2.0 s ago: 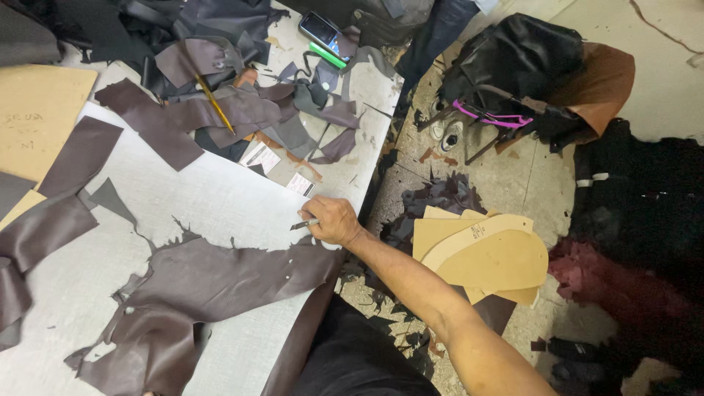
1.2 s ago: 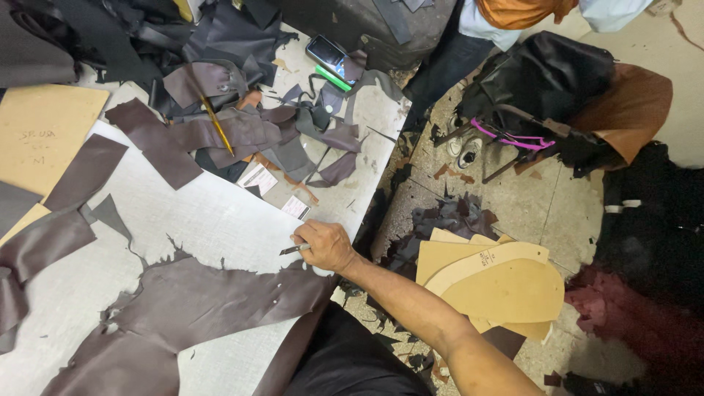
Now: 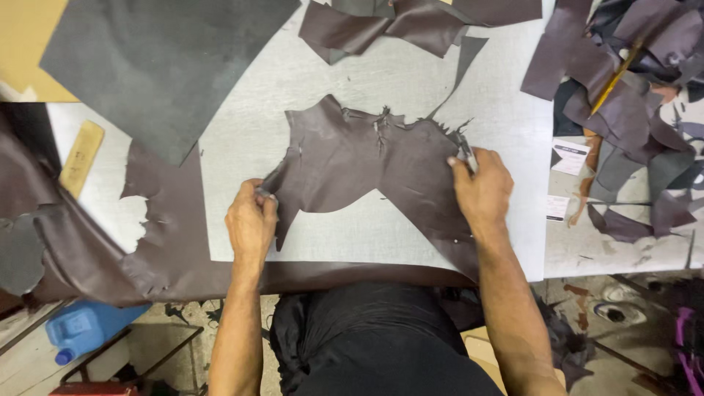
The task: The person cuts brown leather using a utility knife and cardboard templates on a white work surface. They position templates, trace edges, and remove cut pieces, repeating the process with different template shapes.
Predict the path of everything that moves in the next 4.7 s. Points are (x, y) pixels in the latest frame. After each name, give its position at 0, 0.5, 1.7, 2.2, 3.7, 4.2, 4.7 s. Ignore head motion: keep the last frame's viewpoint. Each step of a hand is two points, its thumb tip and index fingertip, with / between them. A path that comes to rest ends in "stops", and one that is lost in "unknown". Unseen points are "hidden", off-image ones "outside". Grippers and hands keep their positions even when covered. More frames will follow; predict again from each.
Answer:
metal utility knife: (468, 154) (444, 154) (472, 134) (484, 124) (470, 122) (465, 124) (463, 118)
ragged brown leather scrap: (368, 163) (367, 170) (344, 164) stops
large grey leather panel: (160, 61) (160, 61) outside outside outside hidden hidden
left hand: (270, 198)/(259, 181) (361, 190)/(338, 148) (54, 22)/(8, 23) (107, 109)/(75, 50) (240, 39)/(247, 21) unknown
right hand: (453, 162)/(467, 157) (437, 156)/(450, 156) (469, 136)/(477, 146) (482, 137)/(485, 146) (467, 119)/(475, 123) (466, 128)/(472, 131) (464, 120)/(470, 125)

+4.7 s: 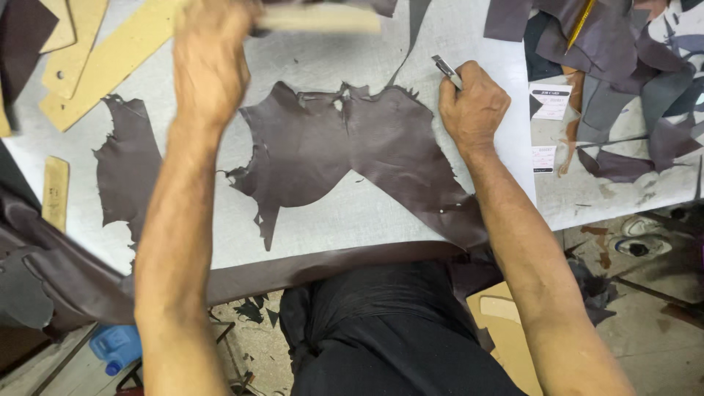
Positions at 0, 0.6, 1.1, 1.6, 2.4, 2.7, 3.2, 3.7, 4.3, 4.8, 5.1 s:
metal utility knife: (448, 73) (492, 166) (469, 206) (415, 241) (405, 244) (427, 238) (498, 226) (456, 175) (355, 96) (385, 49) (366, 106)
wide tapered cardboard template: (313, 19) (392, 159) (375, 162) (388, 160) (379, 160) (379, 158) (383, 159) (385, 160) (381, 168) (374, 159) (376, 160)
left hand: (249, 66)/(262, 50) (396, 189)/(389, 147) (409, 197)/(373, 132) (414, 193)/(384, 133) (399, 191)/(374, 131) (400, 191)/(375, 130) (403, 190)/(376, 130) (402, 192)/(381, 133) (396, 189)/(374, 134) (393, 189)/(376, 133) (394, 197)/(371, 133)
right hand: (449, 75)/(457, 80) (476, 168)/(485, 163) (457, 205)/(470, 208) (422, 231)/(421, 213) (412, 239)/(411, 216) (420, 236)/(428, 208) (481, 227)/(497, 208) (452, 185)/(460, 159) (350, 124)/(334, 119) (377, 78)/(358, 72) (381, 110)/(371, 100)

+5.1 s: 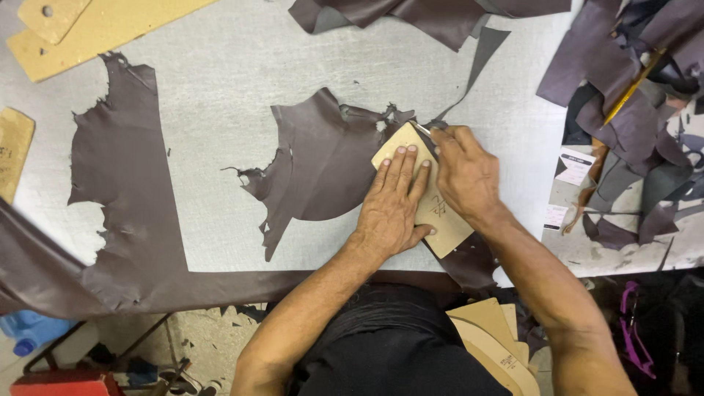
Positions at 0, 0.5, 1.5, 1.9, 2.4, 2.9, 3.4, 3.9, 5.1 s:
metal utility knife: (427, 134) (470, 202) (441, 292) (378, 193) (445, 274) (506, 235) (494, 219) (479, 229) (543, 257)
wide tapered cardboard template: (425, 190) (420, 187) (420, 189) (425, 212) (413, 199) (456, 196) (549, 124) stops
wide brown leather piece with grey back: hidden hidden hidden hidden hidden hidden (444, 200) (444, 200) (497, 213)
left hand: (437, 232)/(426, 163) (442, 233)/(427, 160) (431, 212)/(449, 205) (418, 182)/(442, 209) (409, 174)/(440, 201) (448, 178)/(489, 178) outside outside (461, 209)/(490, 177)
right hand: (443, 142)/(435, 129) (479, 224)/(478, 201) (432, 300)/(442, 288) (377, 216)/(377, 195) (450, 285)/(447, 261) (493, 231)/(503, 218) (489, 222)/(501, 222) (479, 230)/(489, 229) (557, 237)/(553, 226)

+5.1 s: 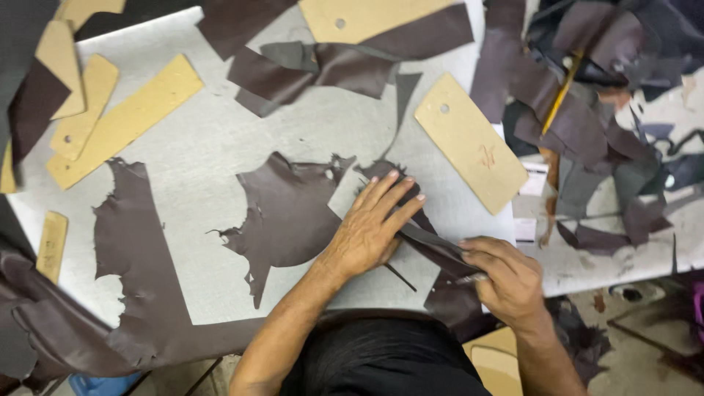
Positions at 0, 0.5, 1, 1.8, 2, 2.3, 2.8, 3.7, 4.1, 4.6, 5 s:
metal utility knife: (473, 278) outside (445, 139) (512, 358) (522, 391) (506, 291) (248, 164) (280, 156) (299, 159) (305, 149) (295, 149)
ragged brown leather scrap: (288, 215) (288, 215) (288, 215) (302, 236) (266, 227) (240, 230) (201, 244) (232, 228) (247, 227) (252, 216) (238, 217)
large grey leather panel: (16, 55) (16, 55) (16, 55) (16, 55) (16, 55) (16, 55) (16, 55) outside outside outside outside
wide tapered cardboard template: (471, 144) (471, 144) (422, 118) (638, 386) (542, 379) hidden hidden hidden hidden hidden hidden
wide brown leather piece with grey back: (427, 240) outside hidden hidden hidden hidden hidden hidden hidden hidden hidden
left hand: (396, 240)/(414, 206) outside (188, 212)/(184, 198) (254, 244)/(253, 231) (245, 242)/(238, 231) (238, 237)/(212, 227) (223, 240)/(216, 239) (37, 187)/outside outside outside (15, 128)/outside
right hand: (485, 256)/(477, 245) outside (444, 148)/(456, 114) outside (516, 377)/(514, 375) (492, 282)/(496, 278) (251, 170)/(253, 158) (277, 161)/(289, 160) (296, 161)/(306, 162) (300, 149)/(311, 153) (293, 149)/(299, 149)

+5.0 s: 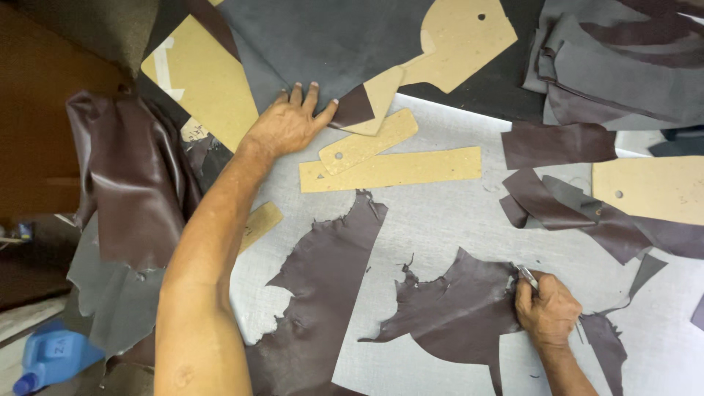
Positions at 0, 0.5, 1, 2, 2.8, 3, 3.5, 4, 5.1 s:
metal utility knife: (528, 277) (525, 287) (563, 301) (579, 254) (582, 260) (574, 266) (552, 262) (561, 260) (438, 285)
ragged brown leather scrap: (460, 308) (463, 320) (495, 332) (486, 303) (486, 303) (486, 303) (486, 303) (497, 294) (501, 292)
large grey leather panel: (324, 44) (328, 39) (329, 138) stops
narrow rounded cardboard template: (368, 142) (368, 142) (368, 142) (368, 142) (368, 142) (368, 142) (390, 146) (460, 307) (464, 305)
small cardboard template with writing: (259, 223) (259, 223) (259, 223) (259, 223) (284, 209) (321, 221) (295, 242) stops
large crumpled brown leather hide: (132, 198) (132, 198) (195, 237) (174, 256) (211, 274) stops
left hand: (322, 122)/(331, 94) (329, 116)/(340, 90) (222, 171)/(204, 158) (157, 236)/(95, 221) (283, 221)/(272, 212) (314, 229)/(307, 217) (371, 175)/(367, 140) (444, 331)/(453, 301) (473, 376)/(458, 317)
right hand: (524, 276)/(532, 280) (527, 287)/(533, 289) (562, 302)/(569, 299) (563, 257)/(569, 264) (574, 266)/(578, 270) (566, 266)/(570, 267) (547, 262)/(553, 265) (553, 264)/(557, 268) (456, 304)/(445, 283)

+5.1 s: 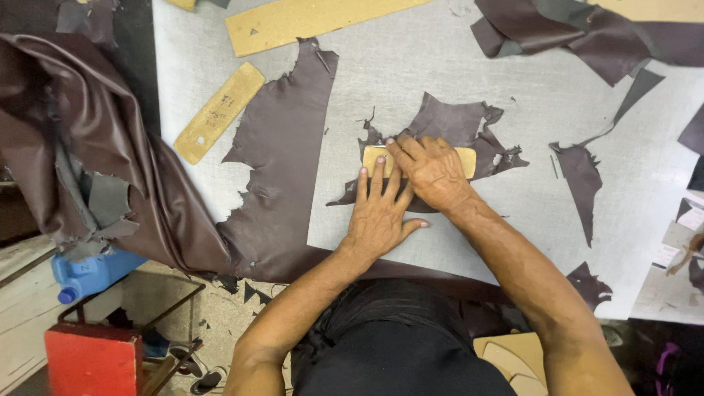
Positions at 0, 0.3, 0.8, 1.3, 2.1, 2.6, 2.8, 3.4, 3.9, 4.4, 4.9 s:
metal utility knife: (387, 145) (507, 165) (478, 177) (400, 216) (376, 201) (374, 187) (475, 184) (437, 176) (516, 210) (556, 184) (538, 160)
ragged brown leather scrap: (445, 130) (445, 130) (445, 130) (445, 130) (445, 130) (445, 130) (445, 130) (449, 146) (447, 132) (476, 199) (528, 158)
narrow rounded cardboard template: (419, 163) (418, 170) (418, 162) (415, 176) (410, 176) (406, 173) (414, 168) (344, 78) stops
narrow brown leather rectangle: hidden hidden hidden hidden hidden hidden hidden (439, 159) (479, 185) hidden hidden
triangular brown leather offcut: (579, 178) (579, 178) (579, 178) (579, 178) (579, 178) (579, 178) (579, 178) (579, 178) (579, 178) (566, 168) (557, 137)
left hand: (428, 225)/(412, 174) (432, 215)/(432, 173) (437, 184)/(465, 154) (428, 165)/(438, 170) (415, 168)/(434, 172) (401, 163)/(435, 164) (401, 163)/(440, 160) (407, 137)/(393, 118) (410, 131)/(394, 133) (443, 215)/(446, 208) (505, 179)/(524, 139)
right hand: (408, 162)/(394, 141) (521, 179)/(509, 161) (476, 185)/(482, 169) (399, 224)/(404, 208) (391, 216)/(379, 202) (393, 199)/(380, 185) (490, 198)/(472, 180) (451, 176)/(459, 172) (519, 210)/(526, 193) (569, 184)/(576, 178) (539, 170)/(536, 167)

